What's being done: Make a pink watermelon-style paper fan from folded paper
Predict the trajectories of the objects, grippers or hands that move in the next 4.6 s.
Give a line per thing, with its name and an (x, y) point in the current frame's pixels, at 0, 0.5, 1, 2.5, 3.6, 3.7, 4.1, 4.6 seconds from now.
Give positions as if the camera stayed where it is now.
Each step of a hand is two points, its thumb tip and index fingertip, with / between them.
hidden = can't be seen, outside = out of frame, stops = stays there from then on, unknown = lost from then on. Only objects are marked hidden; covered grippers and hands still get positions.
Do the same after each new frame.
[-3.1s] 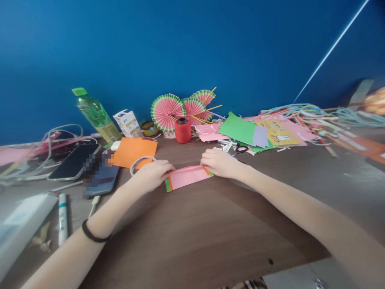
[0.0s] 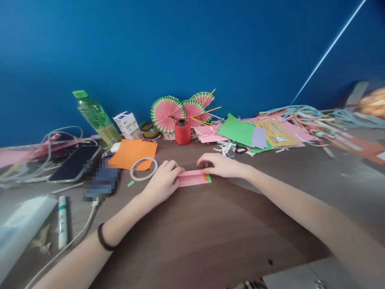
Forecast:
pink pleated paper with green edges: (192, 178) (189, 169) (187, 166) (187, 167) (188, 168) (188, 167) (190, 171) (188, 170)
left hand: (175, 177)/(184, 173) (182, 176)/(182, 167) (173, 168)/(169, 171) (170, 171)/(170, 172) (176, 172)/(174, 173) (175, 170)/(174, 172) (175, 170)/(176, 172) (170, 171)/(174, 172)
right hand: (203, 170)/(199, 168) (205, 162)/(200, 165) (202, 163)/(200, 164) (203, 164)/(203, 166) (201, 169)/(200, 169) (201, 166)/(200, 168) (203, 162)/(199, 165) (206, 164)/(200, 166)

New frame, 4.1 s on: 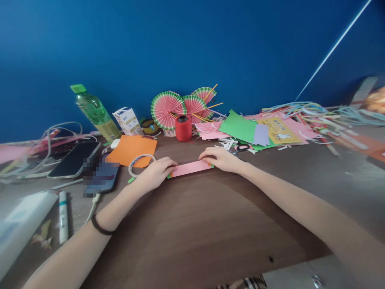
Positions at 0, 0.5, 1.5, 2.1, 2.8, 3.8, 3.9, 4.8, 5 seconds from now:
left hand: (175, 166)/(177, 169) (171, 167)/(174, 168) (169, 171)/(169, 173) (172, 173)/(174, 177) (171, 182)/(175, 179) (169, 181)/(177, 174) (169, 178)/(174, 178) (179, 174)/(177, 171) (178, 170)/(175, 172)
right hand: (203, 159)/(200, 161) (207, 161)/(201, 162) (207, 163)/(204, 166) (210, 166)/(202, 168) (210, 172)/(206, 174) (209, 173)/(202, 171) (208, 172)/(204, 172) (204, 159)/(201, 162) (201, 159)/(199, 162)

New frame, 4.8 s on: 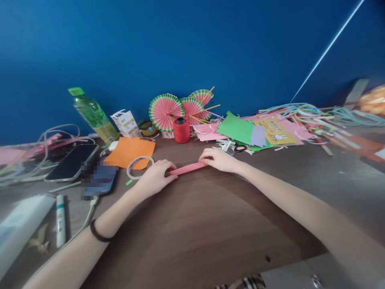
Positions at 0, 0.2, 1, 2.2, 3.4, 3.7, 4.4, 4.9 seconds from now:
pink pleated paper with green edges: (188, 168) (190, 168) (188, 168) (190, 160) (192, 155) stops
thin white tape roll: (140, 167) (140, 167) (140, 167) (159, 153) (168, 161) stops
orange paper sheet: (131, 153) (131, 153) (131, 153) (131, 153) (131, 153) (129, 155) (127, 159) (126, 159)
left hand: (177, 175)/(175, 173) (176, 172)/(174, 174) (170, 164)/(167, 159) (159, 159)/(161, 158) (163, 160)/(163, 157) (152, 156)/(147, 150) (154, 144)/(149, 145) (151, 134)/(150, 133)
right hand: (202, 160)/(199, 164) (198, 161)/(198, 163) (204, 156)/(198, 160) (202, 160)/(193, 154) (203, 154)/(198, 152) stops

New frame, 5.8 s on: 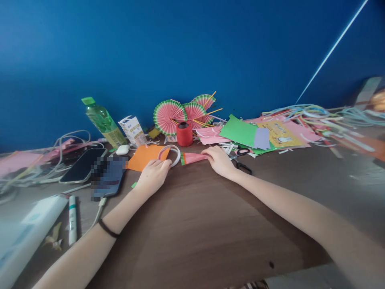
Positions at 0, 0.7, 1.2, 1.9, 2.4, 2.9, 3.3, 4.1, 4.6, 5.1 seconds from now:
pink pleated paper with green edges: (196, 158) (195, 168) (190, 168) (193, 167) (197, 165) (190, 168) (196, 165) (195, 168) (196, 167) (191, 169)
white double-sided tape roll: (167, 155) (165, 157) (167, 151) (182, 159) (186, 158) (191, 166) (181, 163) (179, 166) (178, 165) (173, 162)
left hand: (168, 167)/(169, 168) (169, 164)/(170, 161) (169, 160)/(170, 157) (188, 170)/(189, 152) (190, 175)/(192, 162) (192, 184)/(199, 170) (190, 173)/(193, 178) (191, 177)/(196, 177) (188, 175)/(191, 181) (181, 168)/(183, 170)
right hand: (206, 155)/(201, 156) (208, 160)/(198, 159) (203, 163)/(193, 160) (195, 168)/(185, 154) (192, 173)/(191, 145) (197, 159)/(194, 151) (198, 161)/(194, 145) (197, 167)/(187, 160) (193, 168)/(193, 165) (193, 166)/(198, 167)

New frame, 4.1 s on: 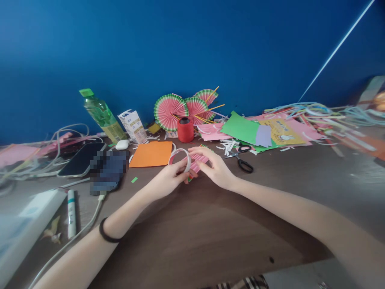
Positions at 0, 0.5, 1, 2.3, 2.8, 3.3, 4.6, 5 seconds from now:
pink pleated paper with green edges: (196, 164) (197, 163) (193, 165) (187, 166) (193, 155) (202, 158) (197, 178) (197, 181)
white double-sided tape roll: (180, 161) (180, 161) (174, 157) (167, 153) (164, 157) (179, 168) (177, 164) (178, 163)
left hand: (192, 173)/(197, 173) (190, 171)/(192, 177) (182, 164)/(183, 166) (174, 152)/(175, 150) (169, 151)/(166, 148) (181, 154)/(181, 159) (187, 160)/(176, 158) (187, 159)/(176, 157)
right hand: (199, 163)/(189, 155) (194, 164)/(194, 161) (194, 162)/(199, 163) (195, 172)/(185, 155) (195, 156)/(194, 155) (194, 149)/(198, 148) (187, 165)/(185, 160) (185, 168)/(189, 166)

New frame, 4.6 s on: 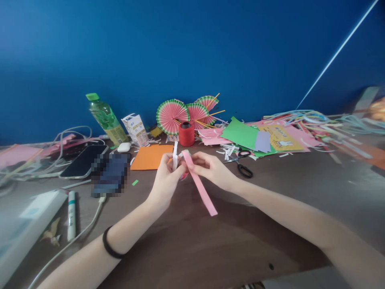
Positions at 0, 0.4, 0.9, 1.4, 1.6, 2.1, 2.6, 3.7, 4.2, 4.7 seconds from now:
pink pleated paper with green edges: (198, 181) (198, 185) (207, 179) (196, 152) (191, 156) (191, 159) (191, 160) (191, 164) stops
white double-sided tape roll: (179, 167) (180, 166) (181, 170) (188, 173) (189, 176) stops
left hand: (189, 163)/(178, 161) (189, 162)/(178, 161) (188, 162)/(183, 164) (194, 166)/(194, 173) (197, 168)/(196, 174) (193, 165)/(193, 173) (193, 165)/(191, 173) (194, 163)/(189, 175) (193, 164)/(188, 176) (194, 163)/(187, 178)
right hand: (189, 168)/(187, 164) (187, 171)/(190, 169) (197, 151)/(200, 154) (202, 148)/(207, 146) (199, 155)/(201, 152) (198, 159)/(199, 155) (197, 161)/(198, 155) (196, 165)/(195, 160) (194, 165)/(193, 161) (195, 166)/(191, 163)

